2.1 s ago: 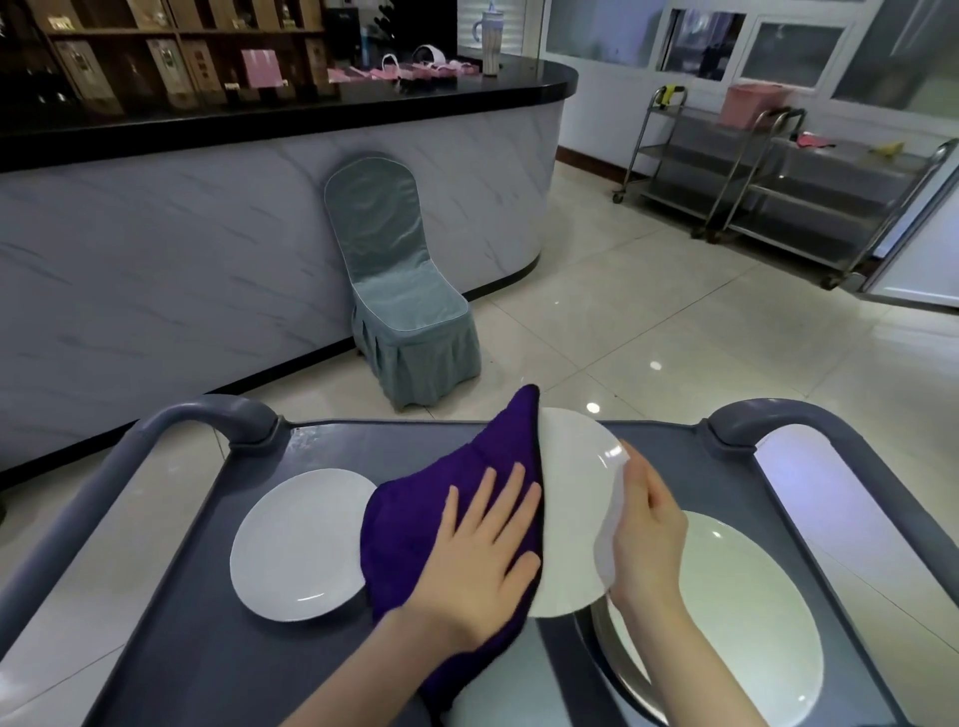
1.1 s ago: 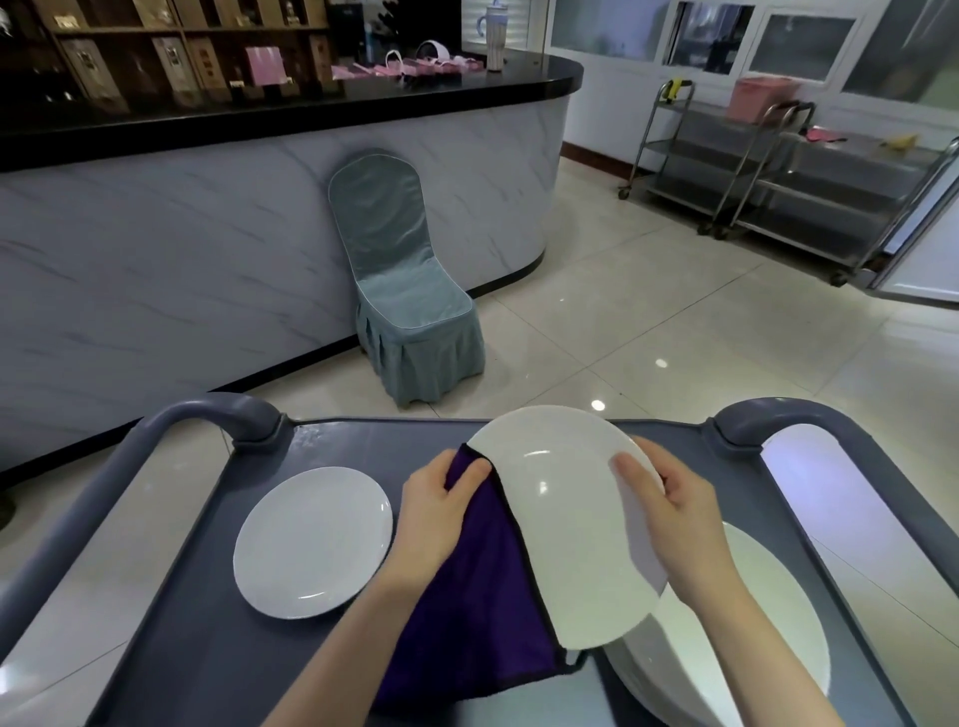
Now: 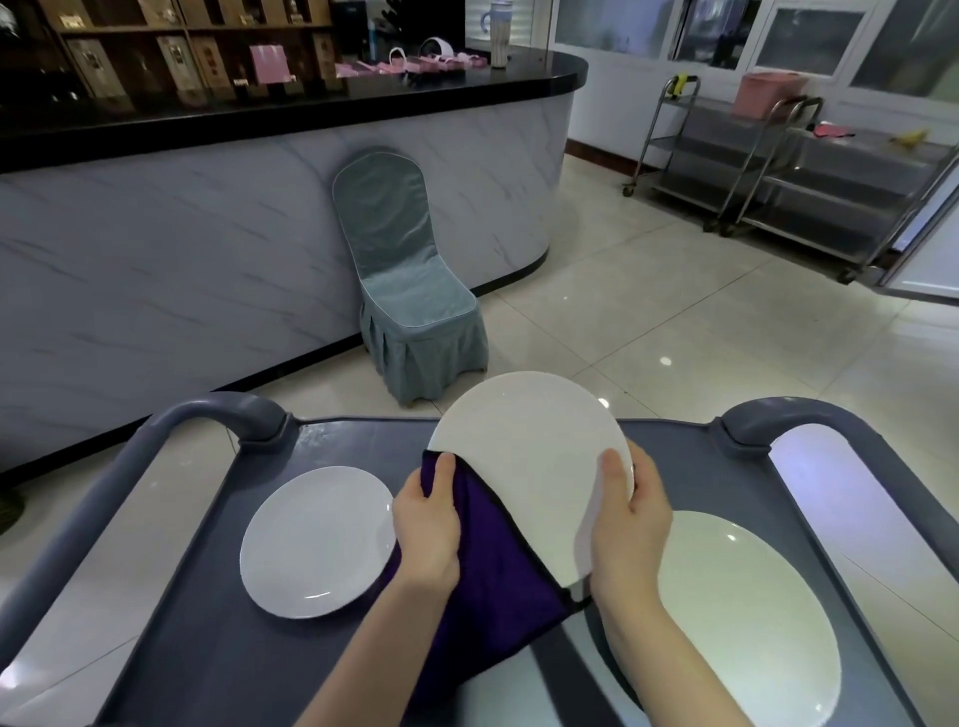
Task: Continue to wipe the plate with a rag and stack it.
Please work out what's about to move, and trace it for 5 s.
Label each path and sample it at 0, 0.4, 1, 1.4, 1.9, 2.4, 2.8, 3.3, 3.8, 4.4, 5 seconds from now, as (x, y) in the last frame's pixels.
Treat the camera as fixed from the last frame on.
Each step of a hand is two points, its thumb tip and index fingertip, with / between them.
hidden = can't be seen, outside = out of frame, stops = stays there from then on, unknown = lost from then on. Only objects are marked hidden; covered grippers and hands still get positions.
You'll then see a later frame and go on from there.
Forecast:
white plate: (529, 480) (545, 560) (553, 563) (562, 565) (542, 473) (577, 548) (571, 569) (562, 578) (539, 496) (529, 491) (527, 487)
purple and gray rag: (477, 585) (444, 556) (454, 574) (462, 583) (485, 578) (473, 579) (471, 583) (471, 585) (461, 567) (470, 589) (457, 573)
left hand: (446, 455)/(463, 480) (508, 462)/(501, 475) (504, 464)/(505, 481) (506, 467)/(506, 487) (454, 443)/(472, 472) (506, 464)/(505, 494) (527, 471)/(517, 495) (527, 473)/(516, 493) (453, 438)/(453, 479) (440, 452)/(447, 495) (441, 454)/(454, 492)
right hand: (610, 454)/(602, 434) (541, 461)/(535, 467) (555, 461)/(547, 473) (567, 461)/(557, 474) (627, 462)/(617, 458) (587, 441)/(606, 477) (554, 462)/(568, 492) (550, 466)/(572, 503) (609, 427)/(606, 417) (599, 448)/(585, 468) (590, 423)/(607, 471)

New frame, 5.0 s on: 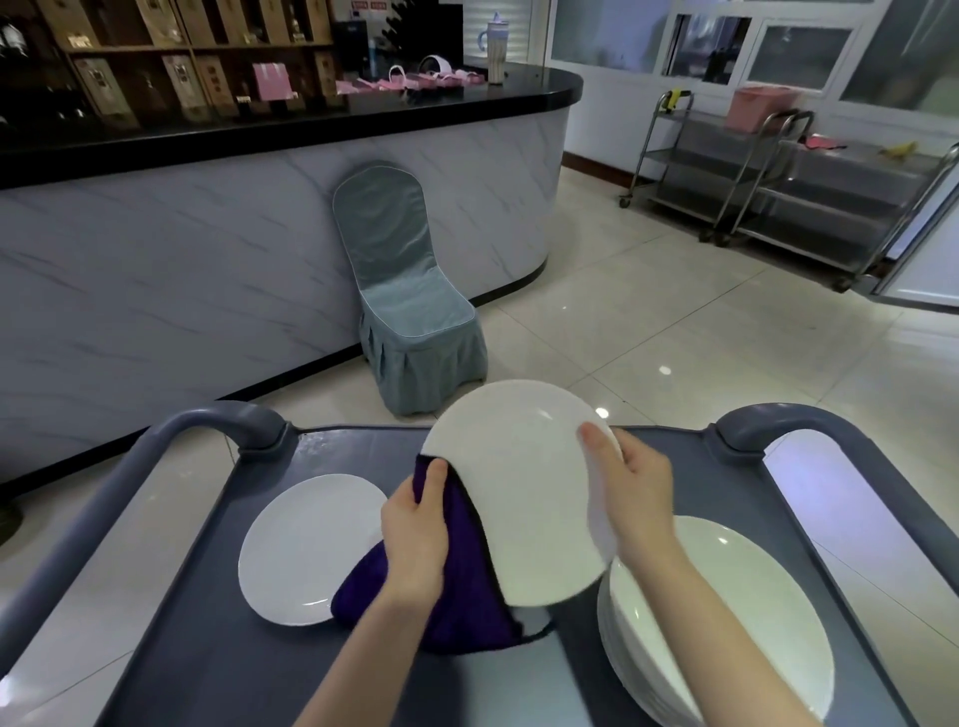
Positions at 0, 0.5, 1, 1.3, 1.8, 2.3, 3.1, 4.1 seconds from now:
white plate: (521, 492) (537, 568) (503, 475) (493, 473) (490, 465) (522, 523) (520, 521) (552, 470)
purple and gray rag: (453, 577) (439, 556) (468, 597) (411, 567) (456, 555) (461, 535) (434, 547) (416, 569)
left hand: (438, 460)/(450, 497) (496, 462)/(477, 486) (426, 472)/(444, 499) (415, 438)/(426, 467) (456, 427)/(473, 432) (499, 450)/(495, 398) (537, 532)/(547, 457) (502, 543)/(478, 482)
right hand: (582, 427)/(599, 474) (521, 460)/(559, 489) (585, 469)/(568, 472) (531, 549)/(518, 498) (490, 499)/(464, 501) (540, 455)/(512, 519) (559, 442)/(511, 466) (627, 415)/(591, 426)

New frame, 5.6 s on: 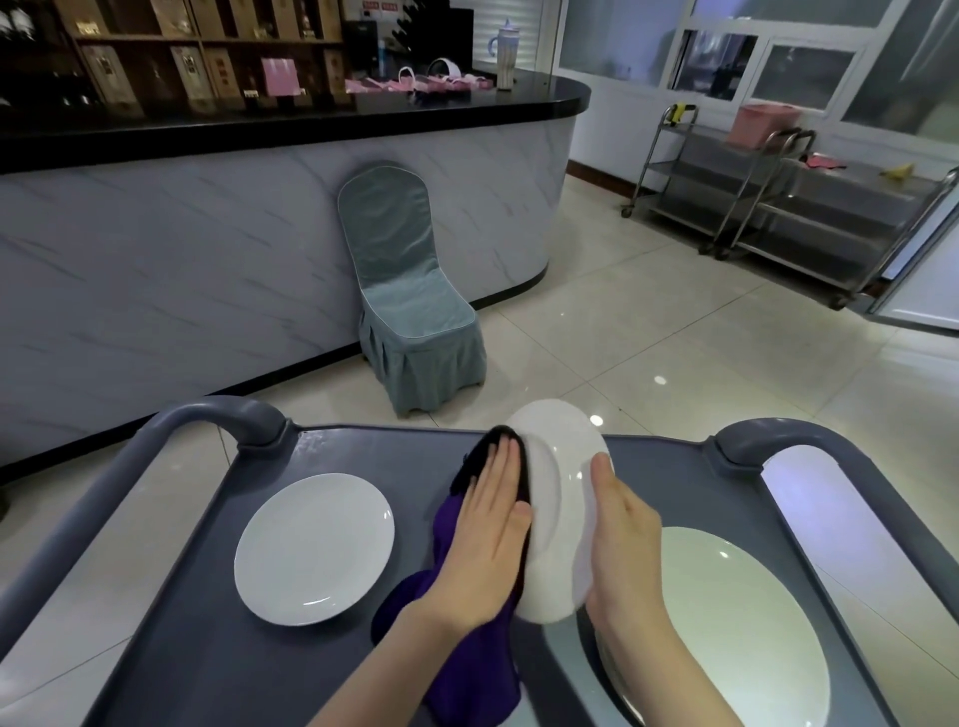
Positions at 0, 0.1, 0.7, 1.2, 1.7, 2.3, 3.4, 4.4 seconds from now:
white plate: (554, 510) (563, 489) (582, 496) (450, 519) (337, 539) (310, 544) stops
white plate: (725, 634) (725, 634) (725, 634) (725, 634) (725, 634) (725, 634) (725, 634) (596, 586)
purple and gray rag: (468, 582) (448, 579) (453, 583) (450, 606) stops
left hand: (521, 503)/(513, 445) (525, 529)/(523, 468) (522, 550)/(532, 513) (386, 516)/(380, 489) (270, 561)/(263, 522) (236, 575)/(249, 532) (614, 587)/(608, 555) (518, 570)/(523, 535)
right hand: (593, 457)/(578, 508) (612, 442)/(613, 500) (602, 455)/(623, 517) (410, 593)/(395, 537) (414, 548)/(399, 534) (386, 545)/(382, 525) (720, 618)/(741, 577) (673, 557)/(665, 536)

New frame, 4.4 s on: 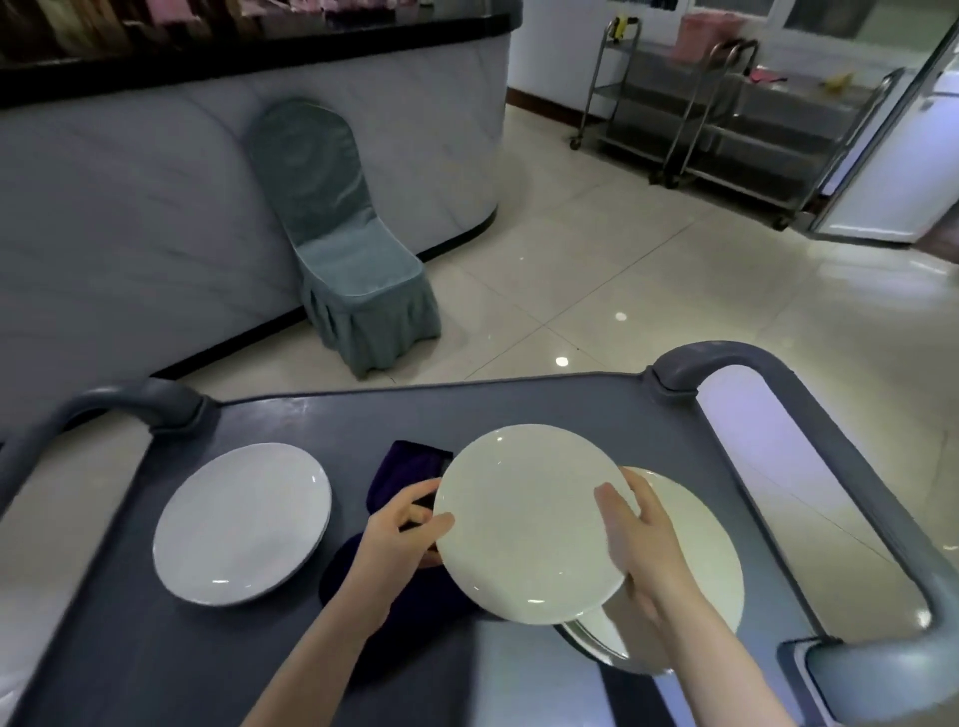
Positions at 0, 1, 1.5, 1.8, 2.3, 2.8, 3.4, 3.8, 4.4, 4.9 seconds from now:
white plate: (536, 523) (465, 544) (450, 501) (463, 495) (462, 477) (465, 473) (454, 482) (463, 455) (484, 454) (448, 476)
purple and gray rag: (402, 555) (339, 552) (341, 526) (386, 521) (390, 522) (381, 506) (376, 501) (398, 511) (367, 508) (365, 481)
left hand: (448, 521)/(451, 486) (305, 495)/(312, 500) (460, 545)/(471, 542) (396, 530)/(433, 511) (480, 564)/(488, 493) (437, 471)/(433, 410) (454, 464)/(447, 400) (479, 512)/(494, 452) (450, 510)/(442, 445) (445, 438)/(436, 383)
right hand: (600, 489)/(593, 469) (502, 474)/(488, 488) (500, 455)/(482, 477) (512, 448)/(492, 466) (517, 435)/(489, 464) (526, 422)/(514, 469) (507, 429)/(493, 475) (524, 416)/(500, 463) (545, 403)/(548, 452) (504, 426)/(499, 478)

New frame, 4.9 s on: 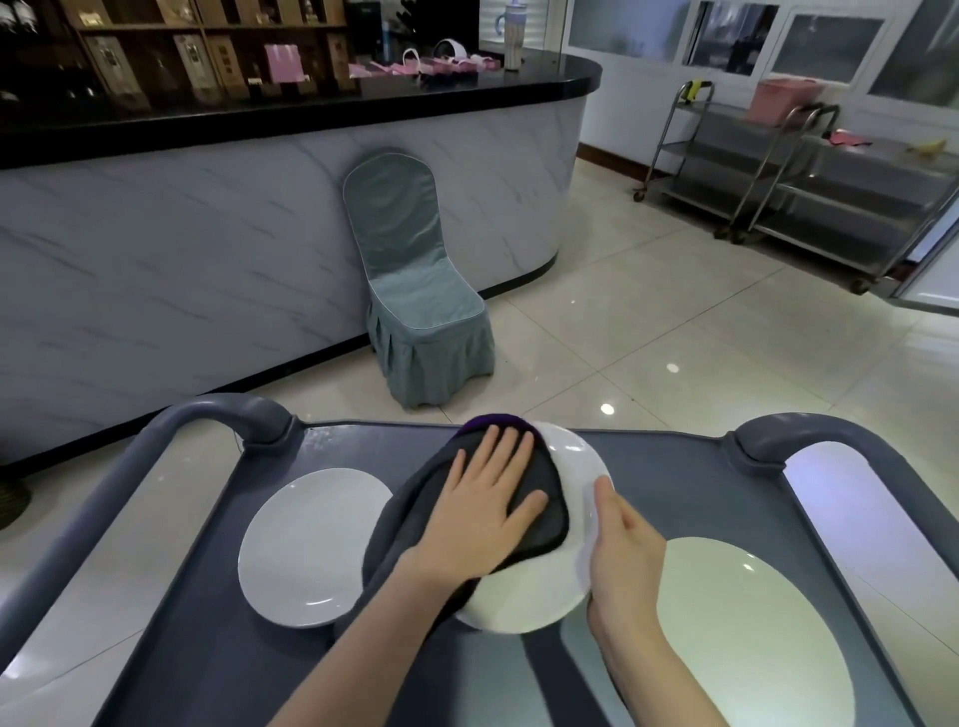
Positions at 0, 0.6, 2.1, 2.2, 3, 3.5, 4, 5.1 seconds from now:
white plate: (527, 526) (521, 524) (594, 556) (594, 511) (542, 495) (566, 537) (563, 553) (550, 579)
purple and gray rag: (450, 522) (471, 525) (490, 545) (488, 561) (462, 564) (471, 545) (471, 533) (472, 543)
left hand: (534, 489)/(527, 432) (566, 527)/(562, 453) (526, 467)/(525, 459) (507, 476)/(506, 457) (457, 448)/(463, 468) (488, 464)/(488, 485) (503, 462)/(497, 477) (526, 480)/(519, 488)
right hand: (599, 484)/(594, 538) (594, 479)/(567, 508) (625, 450)/(614, 472) (662, 433)/(661, 463) (620, 474)/(621, 465) (613, 447)/(618, 484) (611, 453)/(618, 493) (564, 467)/(592, 510)

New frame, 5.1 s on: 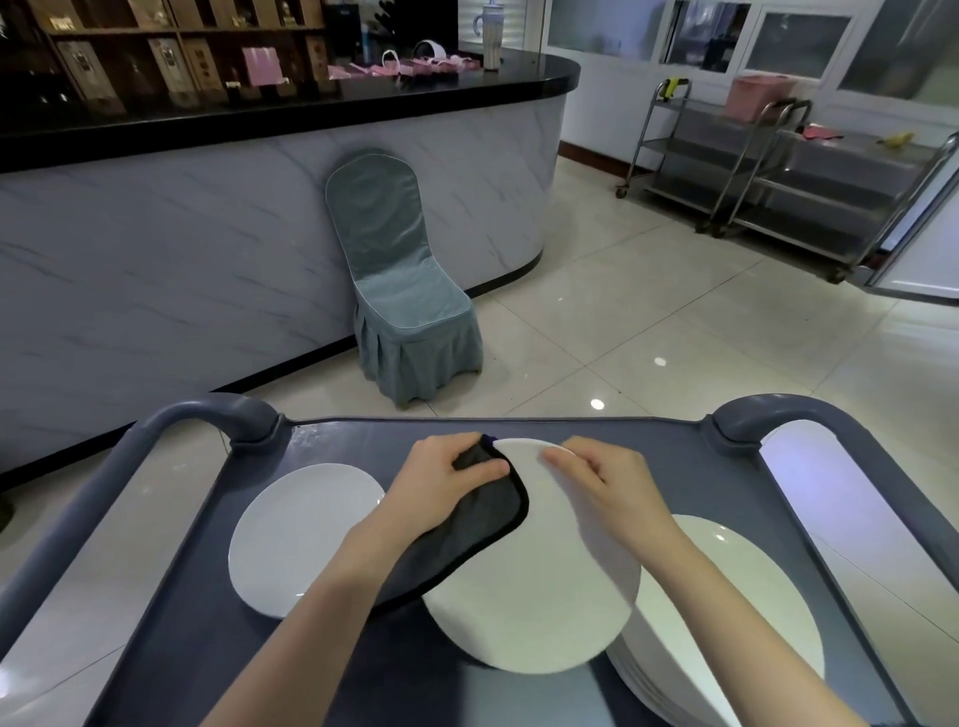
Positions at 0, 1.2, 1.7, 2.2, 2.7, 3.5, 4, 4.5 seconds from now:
white plate: (532, 555) (522, 549) (522, 481) (539, 579) (500, 506) (508, 513) (504, 492) (517, 484)
purple and gray rag: (457, 525) (437, 536) (452, 571) (467, 539) (424, 567) (453, 592) (402, 553) (462, 510)
left hand: (508, 462)/(501, 470) (484, 453)/(484, 459) (443, 453)/(446, 452) (507, 481)/(511, 482) (420, 458)/(429, 472) (430, 502)/(435, 532) (423, 458)/(436, 467) (464, 413)/(448, 379)
right hand: (543, 448)/(570, 487) (549, 446)/(587, 483) (615, 460)/(591, 492) (514, 463)/(548, 489) (564, 448)/(562, 460) (584, 504)/(570, 509) (543, 546)/(520, 528) (512, 482)/(487, 486)

